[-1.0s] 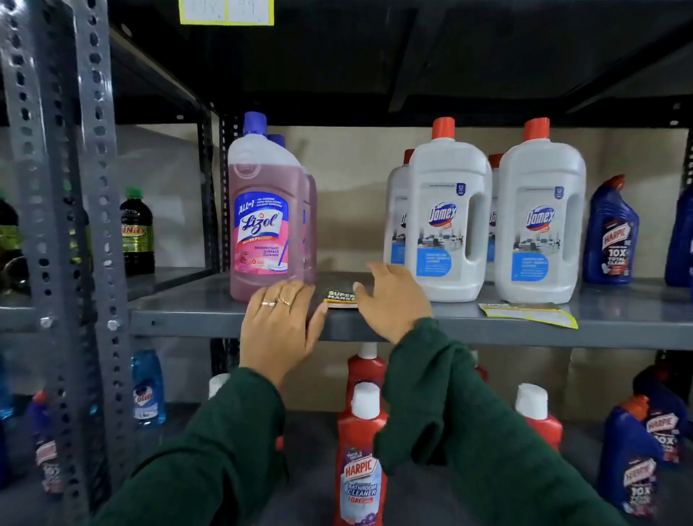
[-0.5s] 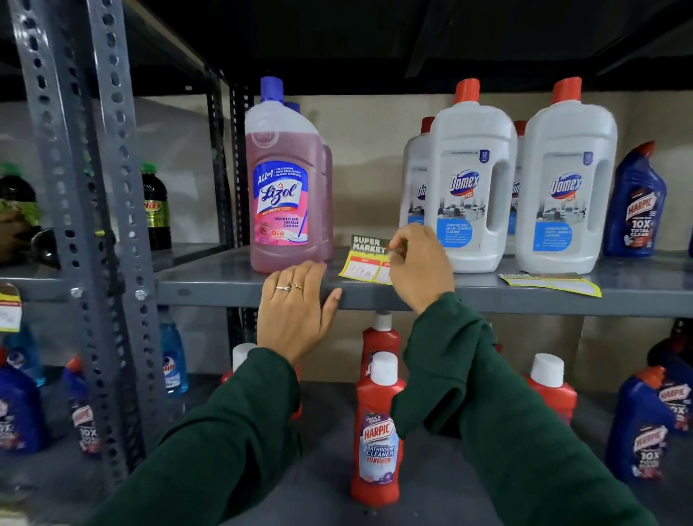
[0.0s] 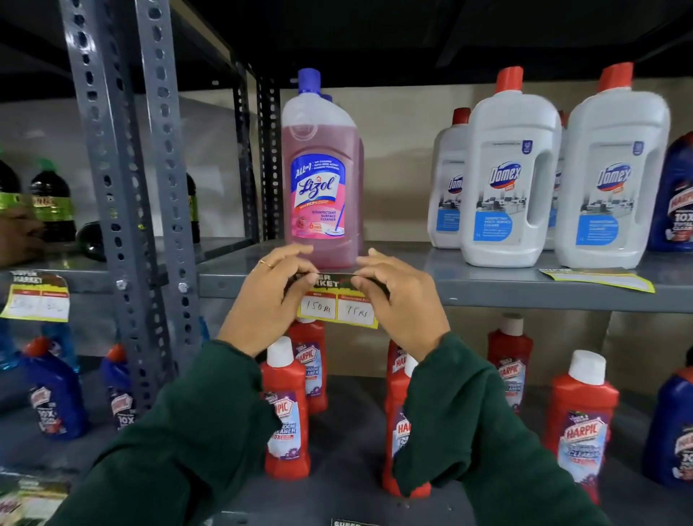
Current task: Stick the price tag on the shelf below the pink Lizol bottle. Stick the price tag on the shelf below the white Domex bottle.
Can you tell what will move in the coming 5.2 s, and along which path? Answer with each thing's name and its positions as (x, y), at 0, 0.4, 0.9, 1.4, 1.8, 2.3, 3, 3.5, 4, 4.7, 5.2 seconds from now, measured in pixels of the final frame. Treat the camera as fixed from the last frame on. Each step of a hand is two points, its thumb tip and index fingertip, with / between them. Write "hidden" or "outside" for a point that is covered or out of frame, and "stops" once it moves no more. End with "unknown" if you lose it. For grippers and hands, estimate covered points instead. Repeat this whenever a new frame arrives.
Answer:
yellow supermarket price tag (150/75): (338, 300) (329, 325) (328, 307) stops
yellow supermarket price tag (200/160): (598, 279) (598, 279) (598, 279) (598, 279) (598, 279) (598, 279) (575, 277) (644, 302) (630, 321) (622, 316) (612, 314)
left hand: (313, 273)/(314, 278) (313, 300)/(308, 302) (309, 282)/(306, 287) (321, 273)/(326, 271) (318, 271)/(322, 271) (292, 264)/(292, 223) (525, 281)/(496, 287) (615, 279)/(600, 271) (597, 289)/(598, 291) (590, 284)/(589, 291) (597, 289)/(576, 274)
right hand: (359, 283)/(356, 282) (347, 302)/(352, 311) (348, 284)/(352, 293) (335, 282)/(361, 258) (345, 276)/(360, 274) (378, 278)/(364, 258) (586, 274)/(586, 260) (637, 289)/(639, 272) (644, 306)/(643, 309) (633, 290)/(641, 301) (618, 283)/(626, 287)

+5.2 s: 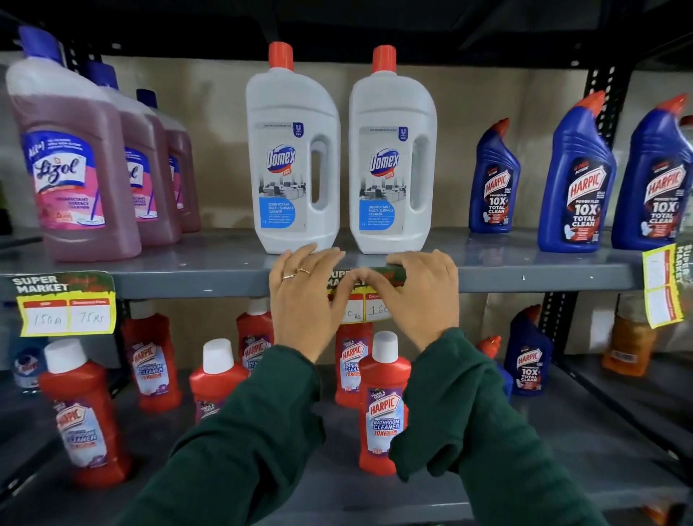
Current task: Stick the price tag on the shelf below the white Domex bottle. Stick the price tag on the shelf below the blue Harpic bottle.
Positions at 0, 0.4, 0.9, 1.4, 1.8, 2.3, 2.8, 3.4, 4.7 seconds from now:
yellow supermarket price tag (120/100): (668, 284) (668, 284) (668, 284) (653, 277) (661, 292) (641, 293) (637, 296) (636, 307) (633, 296)
left hand: (350, 273)/(341, 259) (335, 265)/(336, 264) (331, 271)/(347, 249) (589, 281)/(564, 265) (590, 264)/(572, 255) (645, 275)/(642, 271) (645, 275)/(637, 260) (628, 282)/(625, 286) (636, 264)/(604, 260)
right hand: (361, 267)/(388, 270) (382, 264)/(388, 267) (441, 258)/(429, 236) (675, 289)/outside outside (665, 279)/(666, 279) (665, 274)/(664, 278) (655, 279)/(661, 284) (655, 265)/(648, 257)

